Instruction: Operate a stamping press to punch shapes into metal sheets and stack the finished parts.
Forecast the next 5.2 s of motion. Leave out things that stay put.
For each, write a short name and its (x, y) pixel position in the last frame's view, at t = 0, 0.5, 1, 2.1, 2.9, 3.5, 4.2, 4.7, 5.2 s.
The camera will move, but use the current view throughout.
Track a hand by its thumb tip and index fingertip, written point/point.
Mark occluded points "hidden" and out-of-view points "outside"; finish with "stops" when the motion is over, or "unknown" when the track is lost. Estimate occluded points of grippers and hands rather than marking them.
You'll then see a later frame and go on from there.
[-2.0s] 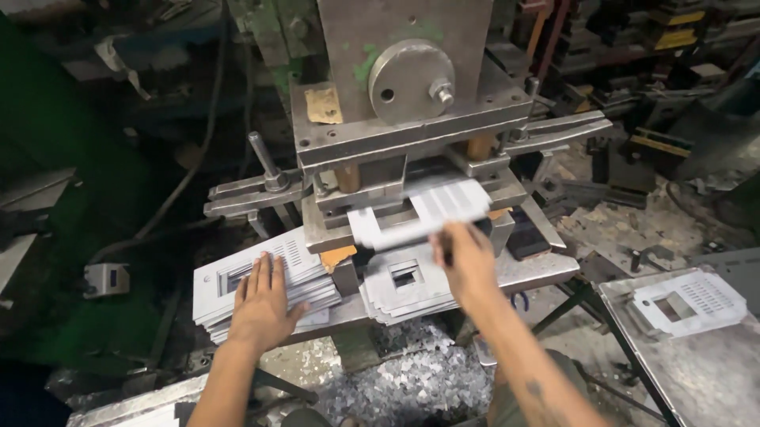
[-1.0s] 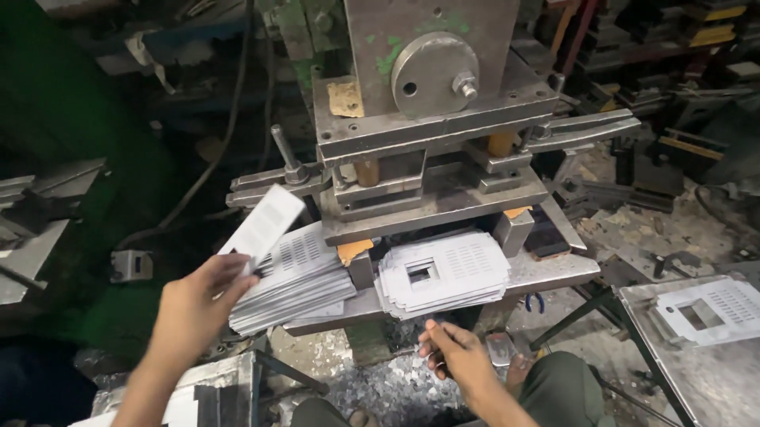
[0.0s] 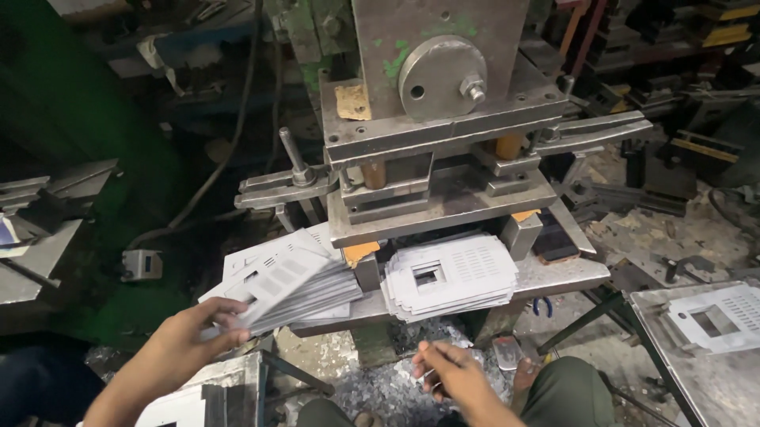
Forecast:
slotted metal sheet with window: (268, 282) (404, 277) (457, 169) (460, 162) (458, 168) (444, 257) stops
slotted metal sheet with window: hidden (260, 277) (260, 277) (260, 277) (260, 277) (257, 280) (382, 299) (447, 187) (455, 166)
left hand: (246, 338)/(245, 317) (367, 329)/(358, 289) (339, 296)/(309, 247) (341, 304)/(307, 249) (336, 298)/(305, 248) (301, 295)/(300, 264) (394, 327)/(387, 285) (317, 297)/(278, 257) (317, 297)/(279, 258)
right hand: (424, 345)/(416, 362) (417, 297)/(409, 285) (447, 193)/(445, 194) (452, 187)/(445, 177) (455, 182)/(444, 174) (476, 291)/(464, 307) (440, 301)/(430, 292) (507, 193)/(495, 196) (446, 186)/(437, 199)

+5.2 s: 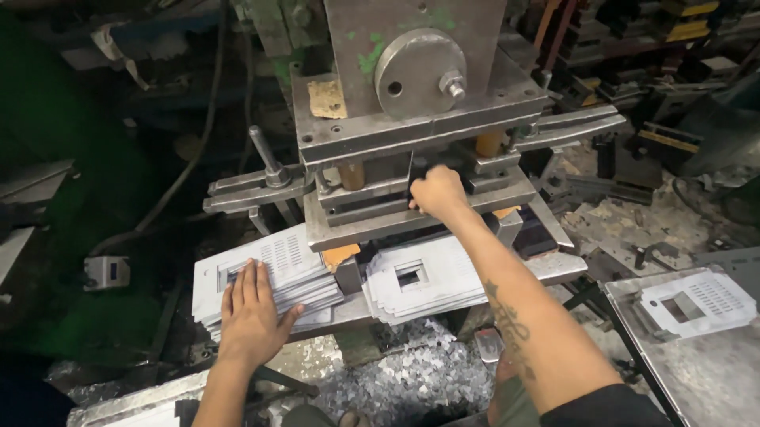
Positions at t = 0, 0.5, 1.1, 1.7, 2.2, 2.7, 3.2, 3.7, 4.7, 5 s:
slotted metal sheet with window: (437, 168) (438, 170) (440, 170) (437, 175) (420, 197) (434, 274) stops
slotted metal sheet with window: (256, 266) (256, 266) (256, 266) (256, 266) (256, 266) (259, 275) (257, 271) (204, 224) (245, 280) (405, 237)
left hand: (298, 306)/(256, 267) (297, 306)/(255, 267) (299, 306)/(257, 266) (297, 305)/(255, 266) (293, 304)/(252, 265) (241, 333)/(244, 297) (228, 313)/(221, 294) (172, 289)/(171, 269) (149, 338)/(161, 331) (329, 277)/(337, 270)
right hand: (428, 188)/(419, 202) (438, 186)/(428, 176) (437, 191)/(425, 183) (438, 192)/(425, 181) (441, 200)/(439, 205) (468, 313)/(457, 330) (452, 329)/(442, 346) (452, 345)/(442, 359) (438, 342)/(426, 360) (429, 290)/(416, 278)

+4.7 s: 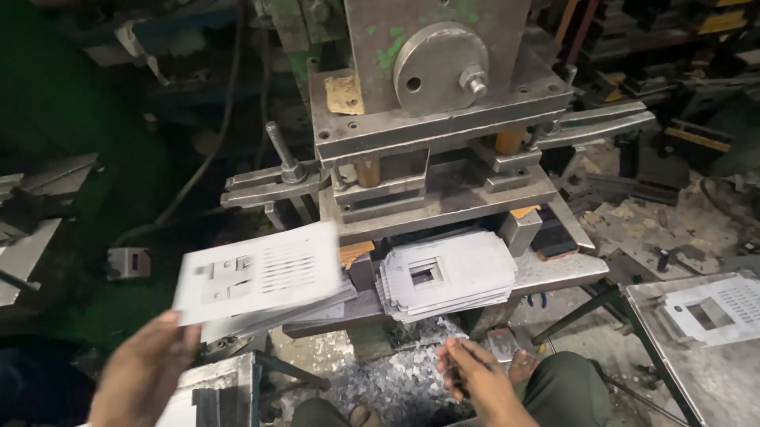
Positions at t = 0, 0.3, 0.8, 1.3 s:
slotted metal sheet with window: (259, 273) (418, 233) (453, 164) (456, 164)
left hand: (166, 327)/(177, 320) (342, 272)/(350, 264) (373, 256)/(388, 256) (294, 275)/(271, 259)
right hand: (449, 340)/(437, 358) (442, 287)/(429, 275) (438, 181)/(434, 179) (450, 180)/(441, 183)

